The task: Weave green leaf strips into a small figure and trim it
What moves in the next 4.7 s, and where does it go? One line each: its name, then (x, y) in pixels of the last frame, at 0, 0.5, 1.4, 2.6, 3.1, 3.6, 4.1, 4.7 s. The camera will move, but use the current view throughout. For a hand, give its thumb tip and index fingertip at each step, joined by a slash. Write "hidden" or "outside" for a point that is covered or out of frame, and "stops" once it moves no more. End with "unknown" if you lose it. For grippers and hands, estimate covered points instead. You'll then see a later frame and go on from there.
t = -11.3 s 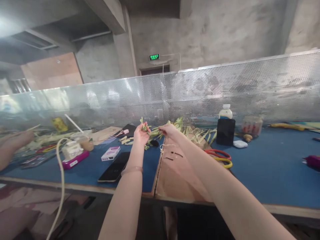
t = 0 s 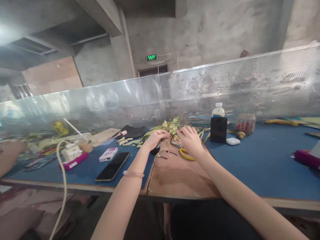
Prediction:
woven green leaf figure: (167, 139) (170, 141) (171, 143) (178, 140) stops
left hand: (170, 136)/(171, 137) (173, 139)/(174, 139) (175, 145)/(175, 145) (182, 143)/(181, 141) (187, 146)/(187, 136) (183, 137)/(184, 133) (183, 137)/(182, 134) (182, 135)/(181, 133)
right hand: (181, 138)/(176, 133) (179, 138)/(175, 133) (178, 142)/(176, 142) (184, 140)/(179, 139) (187, 141)/(183, 142) (188, 137)/(187, 140) (190, 136)/(188, 136) (185, 139)/(185, 136)

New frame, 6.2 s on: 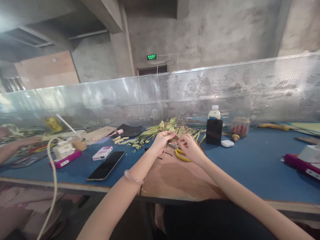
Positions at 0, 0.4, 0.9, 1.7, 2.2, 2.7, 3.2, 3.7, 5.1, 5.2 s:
woven green leaf figure: (174, 141) (176, 143) (175, 141) (176, 141) (176, 144) (175, 143) (175, 142) (173, 142) (185, 154) (188, 162)
left hand: (176, 134)/(176, 135) (178, 138)/(178, 138) (177, 136)/(177, 136) (177, 136)/(177, 137) (181, 141)/(181, 140) (179, 139)/(179, 138) (178, 136)/(178, 136) (176, 136)/(177, 136) (189, 149)/(184, 142) (192, 153)/(187, 145)
right hand: (178, 142)/(179, 144) (183, 140)/(183, 141) (181, 141)/(182, 144) (183, 137)/(183, 139) (183, 140)/(182, 140) (186, 135)/(184, 136) (183, 140)/(180, 141) (181, 144)/(175, 144) (191, 147)/(192, 150) (193, 150)/(195, 153)

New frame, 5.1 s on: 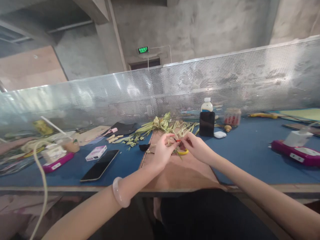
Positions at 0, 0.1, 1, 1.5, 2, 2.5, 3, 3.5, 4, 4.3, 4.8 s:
woven green leaf figure: (177, 149) (180, 156) (187, 176) (187, 179) (188, 180) (189, 180) (190, 181) stops
left hand: (180, 144)/(176, 137) (183, 148)/(179, 140) (188, 166)/(188, 158) (188, 168)/(187, 158) (189, 170)/(190, 163) (191, 169)/(190, 164) (190, 170)/(192, 170) (191, 171)/(194, 171) (192, 171)/(193, 172) (192, 171)/(193, 170) (191, 169)/(193, 169)
right hand: (183, 142)/(184, 145) (185, 144)/(187, 147) (190, 158)/(188, 161) (188, 163)/(185, 166) (192, 163)/(189, 168) (196, 170)/(195, 172) (197, 170)/(195, 171) (193, 169)/(189, 169) (191, 162)/(192, 164) (194, 167)/(196, 169) (191, 169)/(191, 170)

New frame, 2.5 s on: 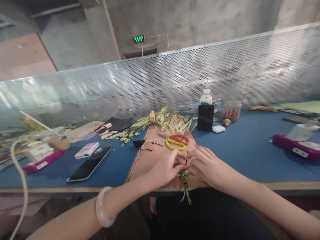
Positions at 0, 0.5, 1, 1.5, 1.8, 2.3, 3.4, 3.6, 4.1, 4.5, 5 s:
left hand: (187, 167)/(186, 162) (186, 167)/(188, 168) (187, 169)/(191, 169) (188, 169)/(189, 170) (188, 169)/(189, 167) (187, 167)/(189, 167) (187, 167)/(188, 167) stops
right hand: (193, 168)/(191, 169) (194, 167)/(191, 168) (189, 167)/(185, 167) (187, 160)/(188, 161) (190, 165)/(193, 167) (187, 167)/(187, 168) (190, 170)/(192, 171) (191, 171)/(192, 172) (187, 168)/(188, 171) (189, 168)/(188, 170) (191, 168)/(192, 171)

